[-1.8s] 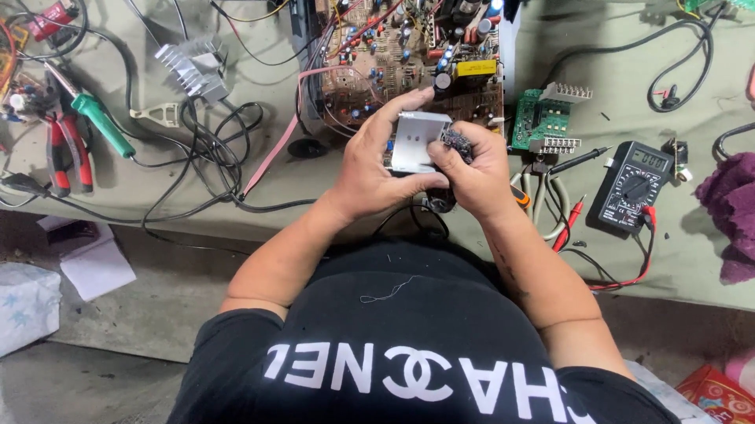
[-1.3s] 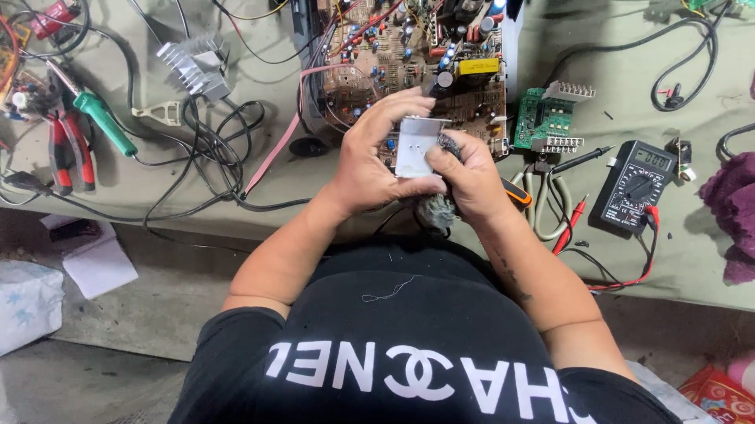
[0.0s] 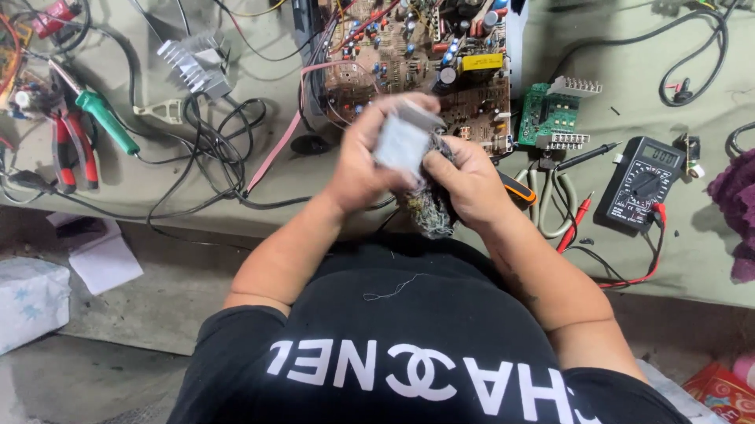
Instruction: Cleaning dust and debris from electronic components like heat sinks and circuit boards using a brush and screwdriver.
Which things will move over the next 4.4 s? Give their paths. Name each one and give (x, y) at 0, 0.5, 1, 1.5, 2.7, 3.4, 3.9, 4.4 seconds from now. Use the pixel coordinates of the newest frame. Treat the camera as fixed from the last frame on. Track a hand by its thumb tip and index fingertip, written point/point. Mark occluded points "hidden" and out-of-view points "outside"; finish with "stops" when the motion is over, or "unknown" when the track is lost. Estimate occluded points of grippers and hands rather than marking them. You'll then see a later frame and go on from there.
small silver aluminum heat sink: (406, 141) (407, 157) (410, 174) (408, 180) (395, 150) (420, 164) (425, 171) (391, 123)
dark wad of tangled cleaning threads: (432, 194) (424, 159) (429, 171) (424, 180) (478, 164) (454, 154) (457, 158) (483, 157)
left hand: (417, 185)/(419, 100) (431, 201)/(422, 122) (421, 220)/(434, 138) (418, 231)/(436, 147) (416, 206)/(409, 106) (448, 205)/(429, 129) (452, 206)/(437, 134) (395, 156)/(396, 80)
right hand: (431, 152)/(420, 156) (420, 161)/(433, 155) (426, 157)/(416, 145) (414, 166)/(414, 164) (464, 174)/(473, 160) (430, 143)/(452, 148) (432, 144)/(449, 148) (472, 143)/(477, 138)

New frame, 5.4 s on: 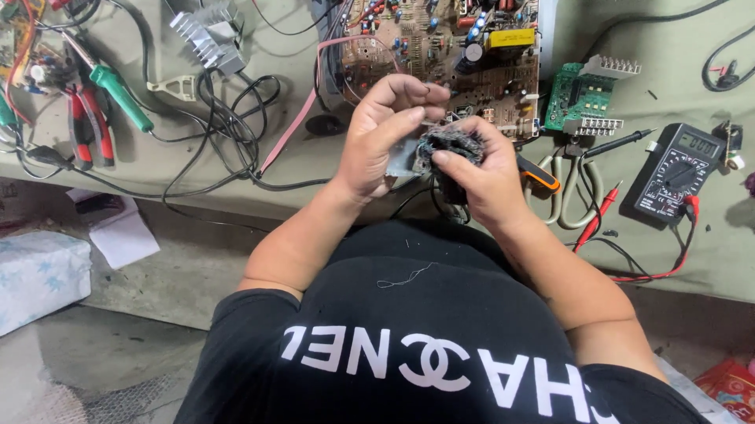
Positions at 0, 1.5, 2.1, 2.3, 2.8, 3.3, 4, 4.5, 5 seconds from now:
small silver aluminum heat sink: (405, 158) (430, 143) (444, 157) (440, 157) (434, 151) (432, 143) (435, 146) (438, 164) (433, 177)
dark wad of tangled cleaning threads: (449, 153) (467, 140) (474, 148) (466, 151) (468, 146) (479, 146) (458, 146) (461, 151) (474, 167)
left hand: (421, 114)/(424, 93) (461, 162)/(450, 112) (472, 168)/(455, 136) (471, 172)/(454, 136) (457, 167)/(441, 136) (420, 111)/(439, 125) (432, 117)/(451, 127) (439, 130)/(457, 147) (438, 147)/(454, 167)
right hand: (436, 154)/(446, 140) (438, 152)/(461, 111) (453, 148)/(452, 125) (445, 153)/(448, 129) (455, 153)/(445, 128) (465, 140)/(459, 125) (447, 146)/(455, 133) (455, 152)/(449, 145) (453, 165)/(456, 166)

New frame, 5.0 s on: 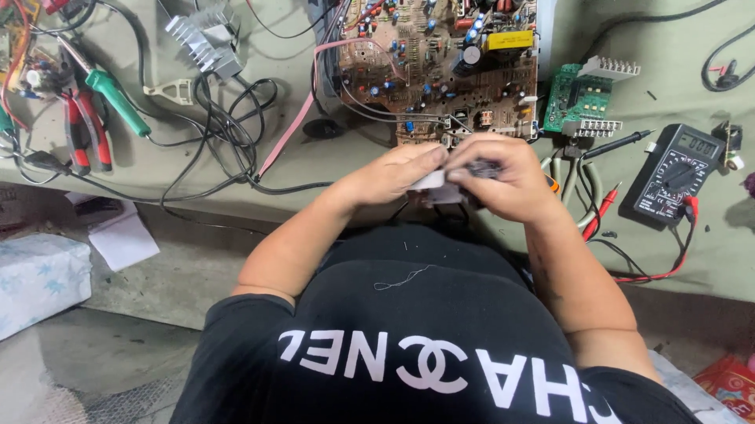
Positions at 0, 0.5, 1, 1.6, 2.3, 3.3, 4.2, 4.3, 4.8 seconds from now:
small silver aluminum heat sink: (433, 181) (438, 151) (452, 138) (441, 154) (439, 141) hidden (459, 136) (456, 139) (447, 148)
dark wad of tangled cleaning threads: (474, 172) (462, 153) (498, 138) (511, 128) (474, 137) (455, 157) (480, 139) (478, 139) (463, 155)
left hand: (438, 151)/(454, 171) (432, 129)/(446, 119) (465, 183)/(445, 93) (451, 191)/(442, 115) (458, 179)/(443, 105) (434, 183)/(466, 125) (459, 184)/(454, 115) (458, 183)/(453, 114) (444, 192)/(456, 123)
right hand: (453, 170)/(456, 171) (459, 158)/(464, 145) (472, 135)/(493, 113) (552, 87)/(531, 89) (507, 128)/(483, 128) (449, 172)/(444, 145) (469, 137)/(462, 133) (464, 138)/(456, 135) (446, 161)/(442, 156)

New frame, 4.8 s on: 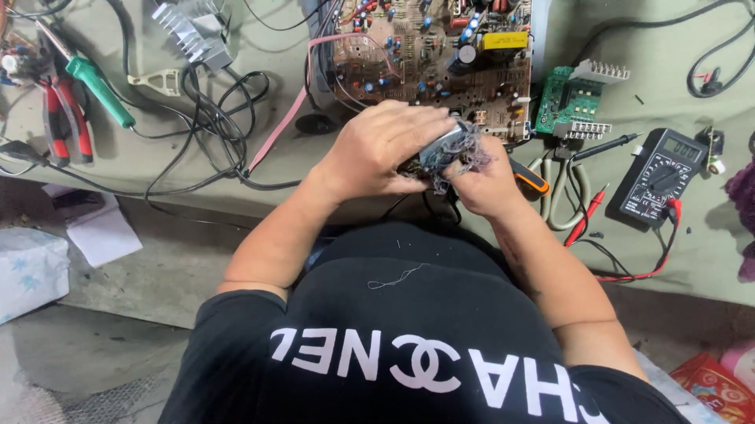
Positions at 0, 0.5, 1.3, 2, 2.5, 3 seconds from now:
small silver aluminum heat sink: (441, 146) (451, 134) (400, 102) (421, 143) (421, 163) (251, 88)
dark wad of tangled cleaning threads: (458, 153) (453, 146) (477, 118) (447, 137) (451, 149) (560, 120)
left hand: (439, 190)/(451, 121) (436, 175)/(447, 110) (385, 144)/(399, 76) (414, 130)/(441, 149) (436, 189)/(422, 136) (280, 107)/(232, 70)
right hand: (440, 159)/(436, 154) (442, 147)/(441, 130) (496, 130)/(486, 98) (444, 147)/(452, 151) (441, 156)/(450, 147) (563, 122)/(591, 113)

